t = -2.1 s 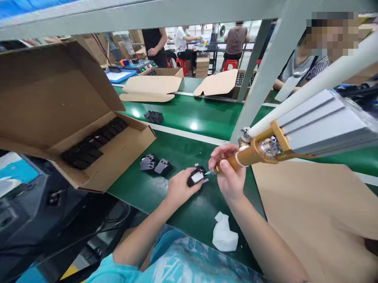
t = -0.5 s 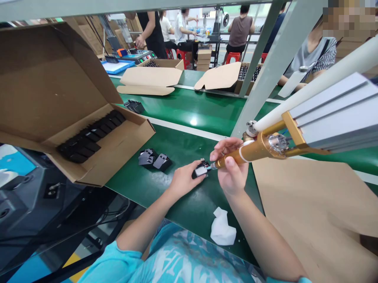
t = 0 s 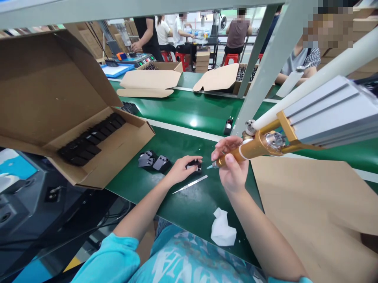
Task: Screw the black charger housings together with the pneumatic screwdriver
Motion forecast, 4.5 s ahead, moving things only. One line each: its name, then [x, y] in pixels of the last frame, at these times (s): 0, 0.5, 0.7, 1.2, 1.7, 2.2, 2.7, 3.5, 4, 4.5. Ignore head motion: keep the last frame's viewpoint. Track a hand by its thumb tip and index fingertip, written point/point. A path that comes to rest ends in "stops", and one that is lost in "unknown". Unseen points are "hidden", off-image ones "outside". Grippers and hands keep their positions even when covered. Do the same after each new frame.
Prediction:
black charger housing: [194, 165] [195, 169] [194, 168] [191, 156] [160, 138] stops
black charger housing: [229, 126] [229, 126] [229, 126] [229, 126] [229, 126] [195, 122] [190, 166] [195, 169] [198, 169] [203, 169]
left hand: [197, 165]/[204, 158] [199, 168]/[203, 162] [200, 169]/[203, 164] [193, 158]/[193, 138] [184, 128]/[180, 106] [198, 142]/[199, 115] [196, 182]/[199, 159] [199, 177]/[196, 167] [202, 178]/[198, 169] [207, 176]/[203, 167]
right hand: [226, 154]/[227, 141] [226, 154]/[226, 141] [226, 153]/[225, 140] [229, 152]/[228, 140] [230, 151]/[232, 139] [231, 150]/[232, 139] [228, 149]/[231, 138] [224, 157]/[225, 142] [224, 157]/[224, 149] [224, 159]/[224, 143]

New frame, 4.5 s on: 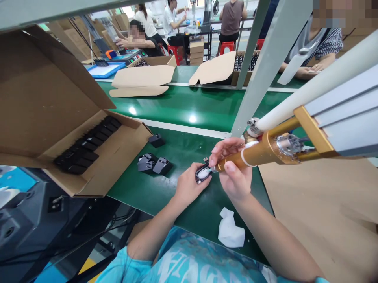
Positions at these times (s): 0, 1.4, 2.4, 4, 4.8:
gold and silver pneumatic tool: [288, 145] [286, 137] [290, 140] [286, 138] [295, 132]
black charger housing: [204, 173] [192, 163] [191, 162] [152, 145] [151, 145]
left hand: [209, 177]/[205, 167] [198, 159]/[200, 154] [198, 161]/[197, 158] [161, 146]/[157, 128] [227, 168]/[235, 152]
right hand: [225, 163]/[225, 145] [231, 154]/[234, 134] [232, 153]/[235, 136] [233, 150]/[235, 135] [244, 153]/[245, 129]

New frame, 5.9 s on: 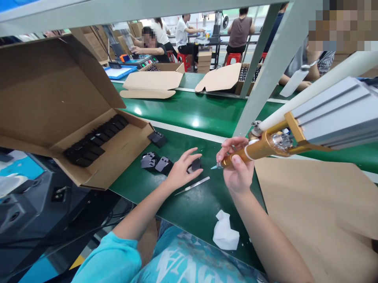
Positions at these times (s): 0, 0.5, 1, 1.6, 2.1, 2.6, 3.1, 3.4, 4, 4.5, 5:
black charger housing: [196, 165] [196, 171] [199, 173] [202, 173] [210, 175] [192, 166] [196, 164] [195, 168] [196, 166] [167, 148] [165, 143]
left hand: [201, 169]/[202, 157] [200, 178]/[197, 164] [202, 179]/[201, 168] [207, 180]/[205, 167] [214, 180]/[214, 167] [197, 171]/[196, 159] [202, 164]/[203, 162] [200, 168]/[207, 165] [201, 167]/[205, 166] [176, 148]/[180, 133] [187, 124]/[182, 109]
right hand: [233, 156]/[233, 142] [229, 160]/[230, 143] [229, 160]/[228, 148] [230, 162]/[228, 148] [226, 161]/[226, 156] [230, 160]/[234, 139] [229, 159]/[232, 141] [230, 158]/[234, 141] [230, 156]/[232, 141] [233, 155]/[234, 140] [234, 153]/[235, 140]

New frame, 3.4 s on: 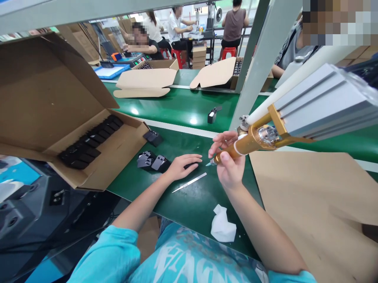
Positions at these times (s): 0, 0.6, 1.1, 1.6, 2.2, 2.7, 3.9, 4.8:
gold and silver pneumatic tool: [268, 134] [269, 134] [268, 134] [269, 135] [272, 135] [275, 134] [266, 133] [279, 130]
black charger housing: [151, 136] [151, 136] [151, 136] [151, 136] [151, 136] [149, 133] [156, 133] [158, 110]
black charger housing: [156, 140] [156, 140] [156, 140] [156, 140] [156, 140] [154, 137] [148, 138] [162, 111]
black charger housing: [189, 164] [190, 163] [161, 146] [159, 141] [159, 141] [159, 139] [142, 144] [168, 113]
black charger housing: [212, 116] [212, 116] [212, 116] [212, 116] [197, 151] [194, 161] stops
left hand: [197, 165]/[203, 162] [197, 164]/[202, 163] [172, 146]/[175, 131] [182, 122]/[176, 107] [193, 156]/[199, 148] [166, 144]/[155, 126] [146, 144]/[163, 125] [189, 149]/[196, 128]
right hand: [221, 152]/[225, 136] [222, 151]/[223, 136] [224, 149]/[225, 135] [226, 147]/[227, 135] [229, 145]/[231, 134] [228, 147]/[229, 134] [234, 144]/[235, 130] [234, 141]/[236, 128]

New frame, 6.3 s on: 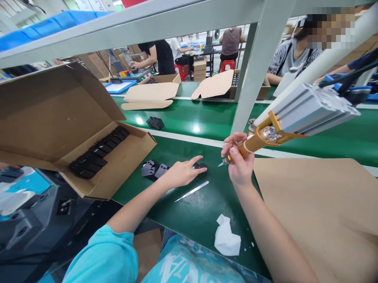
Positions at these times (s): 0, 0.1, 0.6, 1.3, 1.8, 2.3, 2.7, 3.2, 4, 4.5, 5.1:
gold and silver pneumatic tool: [270, 134] [269, 134] [270, 133] [269, 133] [269, 134] [270, 134] [270, 134] [269, 135] [256, 145] [258, 145] [256, 148]
black charger housing: [200, 167] [195, 164] [192, 167] [199, 169] [196, 165] [195, 169] [195, 171] [188, 174] [198, 177] [198, 176] [205, 179]
left hand: [194, 173]/[206, 170] [195, 173]/[203, 166] [197, 172]/[199, 159] [203, 176]/[204, 158] [202, 167]/[203, 150] [203, 173]/[203, 173] [204, 179]/[206, 169] [193, 181]/[190, 160] [206, 182]/[198, 173] [202, 182]/[200, 172] [215, 183]/[209, 172]
right hand: [231, 148]/[235, 136] [231, 148]/[234, 136] [231, 148]/[234, 136] [230, 148]/[234, 136] [230, 148]/[234, 136] [231, 149]/[234, 136] [230, 148]/[234, 136] [232, 150]/[233, 137] [222, 163]/[217, 153] [223, 164]/[217, 152] [218, 167]/[214, 159]

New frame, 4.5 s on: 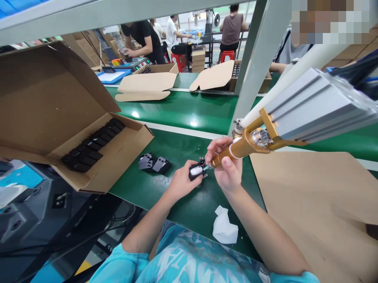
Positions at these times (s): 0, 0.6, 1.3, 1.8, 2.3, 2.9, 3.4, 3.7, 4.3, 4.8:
gold and silver pneumatic tool: [261, 138] [259, 142] [266, 133] [265, 134] [263, 135] [264, 135] [265, 136] [263, 130] [270, 126] [273, 125]
black charger housing: [197, 170] [204, 173] [190, 163] [192, 160] [192, 161] [194, 163] [176, 152] [149, 144] [156, 141] [156, 141]
pair of black charger housings: hidden hidden hidden hidden hidden hidden [226, 121] [226, 121] [218, 115] [218, 125]
left hand: [200, 176]/[198, 166] [214, 177]/[208, 165] [197, 167]/[192, 159] [194, 160]/[198, 157] [194, 160]/[197, 151] [197, 165]/[196, 157] [184, 147]/[182, 134] [161, 140]/[157, 127] [219, 129]/[216, 111] [216, 141]/[217, 127]
right hand: [224, 158]/[217, 145] [219, 161]/[214, 153] [226, 153]/[224, 137] [224, 152]/[224, 137] [223, 152]/[222, 137] [222, 151]/[222, 137] [224, 151]/[225, 137] [228, 147]/[229, 133] [238, 139]/[239, 128] [240, 138]/[243, 127]

